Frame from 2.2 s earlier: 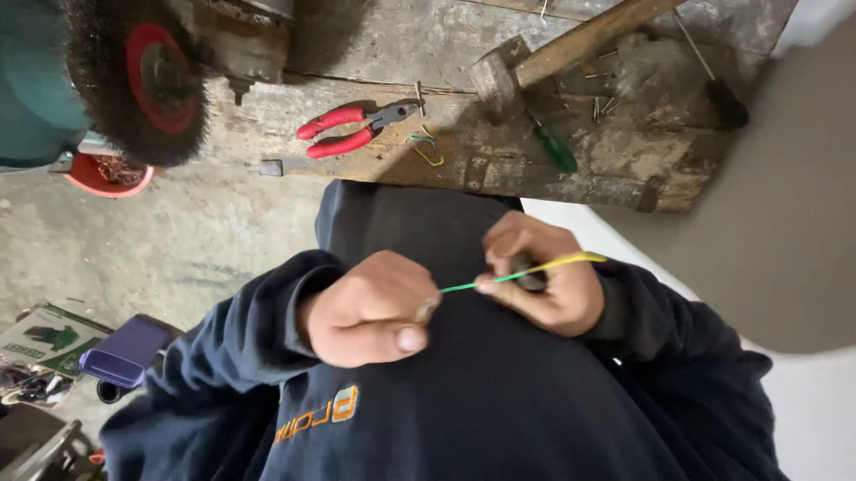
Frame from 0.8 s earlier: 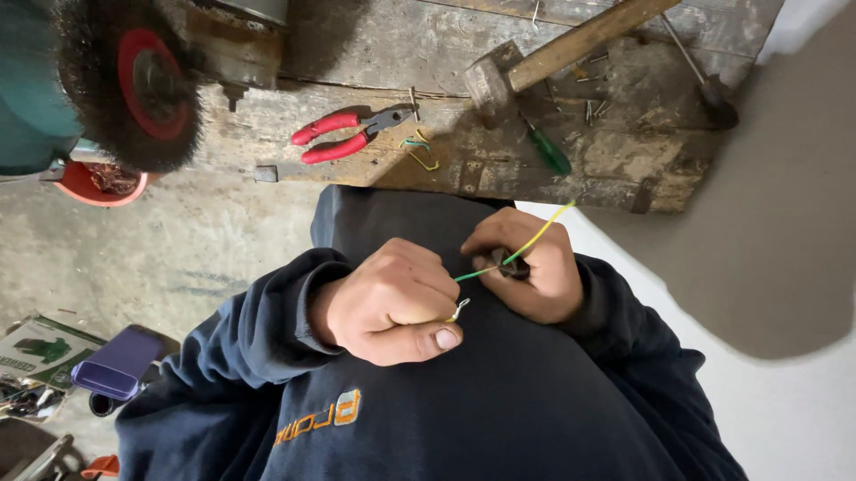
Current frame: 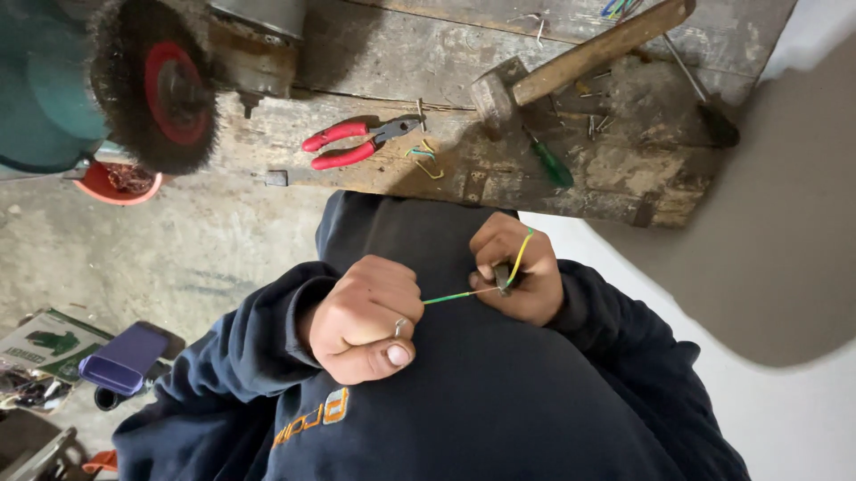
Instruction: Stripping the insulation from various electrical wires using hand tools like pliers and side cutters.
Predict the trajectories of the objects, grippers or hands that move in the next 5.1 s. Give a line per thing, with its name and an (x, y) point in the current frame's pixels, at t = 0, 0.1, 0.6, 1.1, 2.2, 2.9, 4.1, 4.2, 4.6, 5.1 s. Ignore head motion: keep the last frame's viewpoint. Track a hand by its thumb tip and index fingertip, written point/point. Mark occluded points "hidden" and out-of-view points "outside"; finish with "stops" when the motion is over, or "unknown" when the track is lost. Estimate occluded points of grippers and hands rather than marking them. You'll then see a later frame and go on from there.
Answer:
green-yellow wire: (445, 298) (443, 298) (415, 304) (358, 298) (393, 189) (399, 196) (357, 157) (342, 159) (323, 176) (373, 207)
dark-handled side cutters: (504, 277) (506, 274) (536, 266) (613, 266) (464, 219) (458, 172) hidden hidden hidden (492, 172)
green-yellow insulation piece: hidden hidden hidden (632, 279) (441, 216) (429, 164) (412, 195) (407, 200) (428, 148) (429, 141)
left hand: (410, 356)/(371, 342) (403, 358)/(368, 343) (358, 363)/(339, 357) (277, 357)/(294, 357) (420, 249)/(409, 240) (346, 216)/(356, 237) (403, 208)/(398, 200) (394, 207)/(390, 202) (329, 198)/(354, 193) (364, 216)/(405, 236)
right hand: (474, 278)/(489, 274) (474, 278)/(492, 272) (490, 272)/(518, 273) (572, 271)/(610, 267) (444, 236)/(445, 216) (451, 179)/(449, 153) (429, 198)/(436, 192) (422, 199)/(430, 192) (436, 146)/(442, 135) (429, 206)/(433, 149)

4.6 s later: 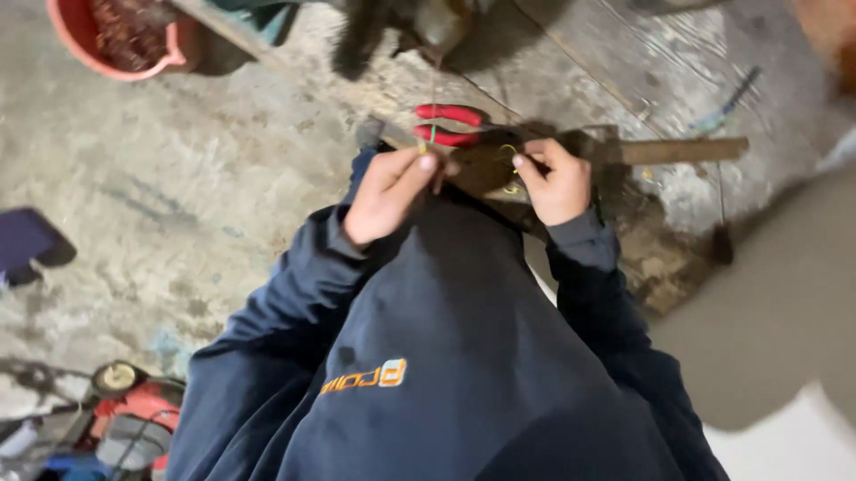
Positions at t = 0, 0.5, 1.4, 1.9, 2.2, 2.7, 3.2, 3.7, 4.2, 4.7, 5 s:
green-yellow wire: (432, 136) (484, 186) (520, 194) (529, 159) (550, 166) (576, 221) (557, 230) (526, 222) (533, 218) (479, 157) (527, 201)
dark-handled side cutters: hidden (532, 199) (532, 199) (525, 205) (521, 194) (537, 242) (547, 242) (533, 236) (514, 233) (538, 221) (565, 201)
left hand: (431, 160)/(448, 165) (481, 191)/(491, 224) (532, 170)/(546, 160) (520, 161)/(525, 164) (543, 172)/(541, 173) (579, 228)/(578, 217) (567, 242)/(568, 232) (573, 247)/(573, 205) (534, 227)/(530, 228) (508, 194)/(543, 135) (501, 204)/(564, 162)
right hand: (519, 156)/(528, 149) (531, 206)/(572, 160) (511, 207)/(518, 202) (529, 224)/(568, 187) (528, 214)/(556, 184) (545, 262)/(550, 228) (551, 261)/(566, 209) (531, 237)/(548, 218) (514, 238)/(527, 221) (525, 235)/(549, 208) (530, 219)/(551, 199)

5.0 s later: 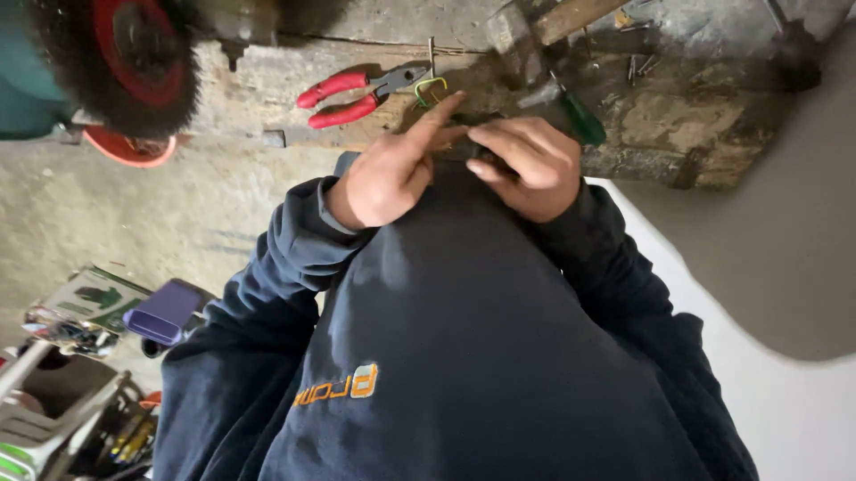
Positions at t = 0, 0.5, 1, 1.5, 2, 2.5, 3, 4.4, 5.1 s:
green-yellow wire: (439, 148) (425, 158) (430, 148) (425, 164) (348, 121) (323, 125) (383, 115) (426, 155) (437, 145)
red-handled pliers: (360, 95) (360, 95) (360, 95) (360, 95) (363, 101) (451, 57) (531, 171) (466, 160) (468, 162)
left hand: (418, 163)/(453, 85) (423, 169)/(429, 98) (413, 157)/(406, 156) (396, 177)/(391, 170) (336, 146)/(353, 133) (309, 143)/(329, 115) (362, 120)/(379, 94) (418, 178)/(428, 158) (426, 160)/(430, 173)
right hand: (470, 161)/(476, 131) (442, 157)/(434, 143) (451, 150)/(454, 146) (446, 160)/(458, 156) (397, 120)/(356, 81) (474, 84)/(505, 7) (524, 219)/(502, 154) (481, 170)/(458, 135) (463, 170)/(457, 146)

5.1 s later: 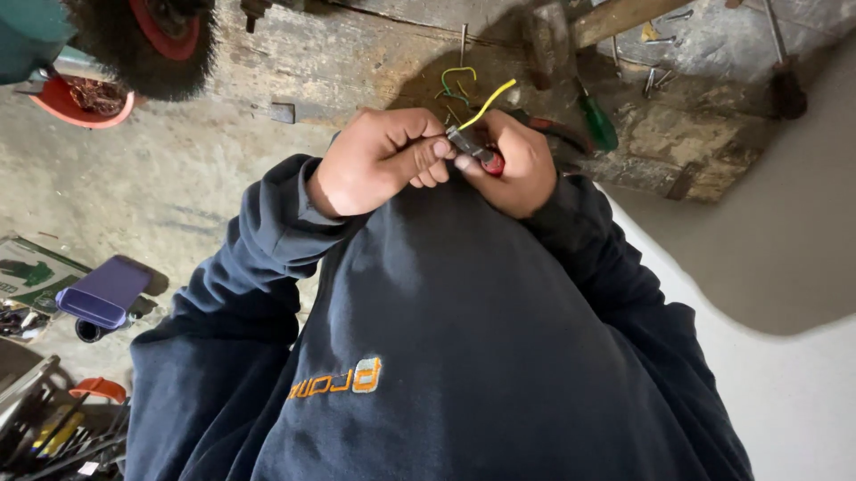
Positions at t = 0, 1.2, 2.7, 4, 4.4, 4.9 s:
green-yellow wire: (452, 134) (409, 70) (459, 64) (470, 111) (441, 266) (415, 296)
dark-handled side cutters: (548, 136) (548, 136) (548, 97) (536, 101) (507, 202) (486, 237)
red-handled pliers: (481, 155) (476, 125) (444, 171) (456, 186) (443, 238) (455, 245)
left hand: (444, 148)/(444, 162) (494, 151)/(498, 72) (463, 215)/(469, 184) (476, 225)/(478, 185) (472, 208)/(454, 166) (477, 238)/(456, 176)
right hand: (471, 163)/(470, 137) (434, 153)/(447, 107) (538, 98)/(560, 52) (505, 82)/(546, 41) (465, 162)/(511, 130) (436, 216)/(475, 165)

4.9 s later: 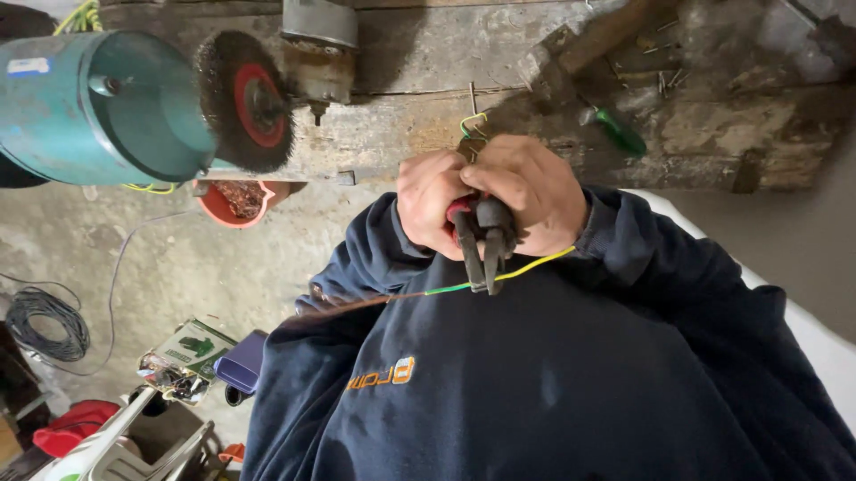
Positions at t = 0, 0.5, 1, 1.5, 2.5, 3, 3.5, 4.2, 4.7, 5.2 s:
green-yellow wire: (452, 287) (476, 211) (458, 133) (495, 136) (483, 138) (518, 224) (510, 236) (491, 249) (490, 269) (493, 253)
dark-handled side cutters: (495, 227) (520, 163) (518, 95) (533, 100) (524, 115) (541, 200) (524, 207) (537, 243) (554, 257) (588, 240)
red-handled pliers: (464, 230) (473, 207) (465, 204) (483, 204) (461, 205) (487, 259) (482, 266) (474, 230) (468, 254) (474, 244)
left hand: (498, 237)/(469, 191) (505, 244)/(479, 184) (497, 234)/(489, 212) (510, 236)/(503, 208) (485, 231)/(470, 224) (494, 300)/(514, 265) (491, 312)/(515, 269) (482, 241)/(462, 195) (472, 266)/(472, 227) (487, 255)/(486, 220)
right hand: (462, 225)/(472, 173) (488, 163)/(504, 113) (499, 83)/(523, 40) (516, 77)/(538, 53) (532, 91)/(535, 65) (515, 157)/(541, 155) (495, 186)/(516, 179) (533, 257)/(496, 203) (519, 282)/(520, 258) (550, 258)/(572, 246)

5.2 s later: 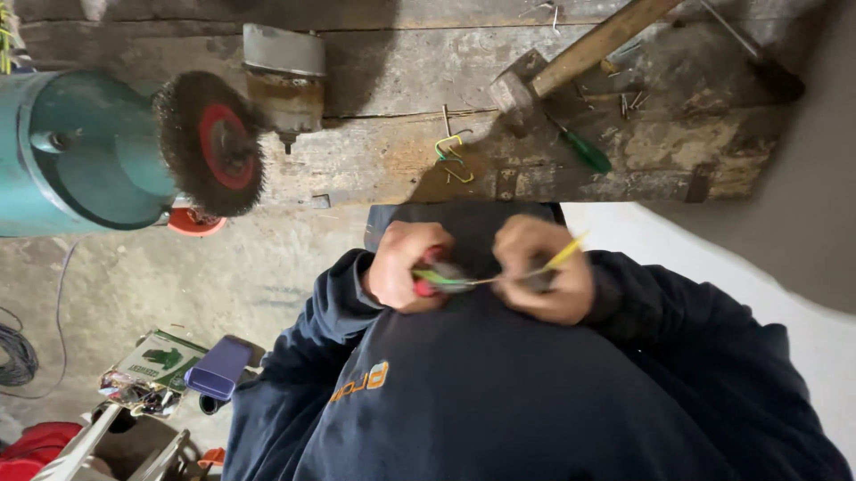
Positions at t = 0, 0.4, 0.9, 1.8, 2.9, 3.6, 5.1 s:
green-yellow wire: (449, 282) (370, 220) (380, 210) (421, 194) (459, 195) (437, 203) (455, 208)
dark-handled side cutters: (535, 271) (558, 202) (526, 193) (507, 185) (507, 202) (508, 190) (475, 221)
red-handled pliers: (432, 273) (388, 247) (392, 240) (418, 228) (356, 158) (352, 168) (352, 168)
green-yellow insulation piece: (563, 254) (573, 152) (514, 124) (508, 132) stops
left hand: (446, 282)/(441, 248) (409, 270)/(397, 249) (407, 263)/(391, 241) (418, 255)/(408, 222) (386, 210)/(384, 185) (427, 216)/(417, 210) (446, 222)/(445, 201)
right hand: (504, 285)/(524, 273) (538, 223)/(542, 199) (525, 211)/(493, 151) (476, 203)/(474, 171) (480, 201)/(483, 191) (483, 195)/(481, 166) (488, 234)/(471, 204)

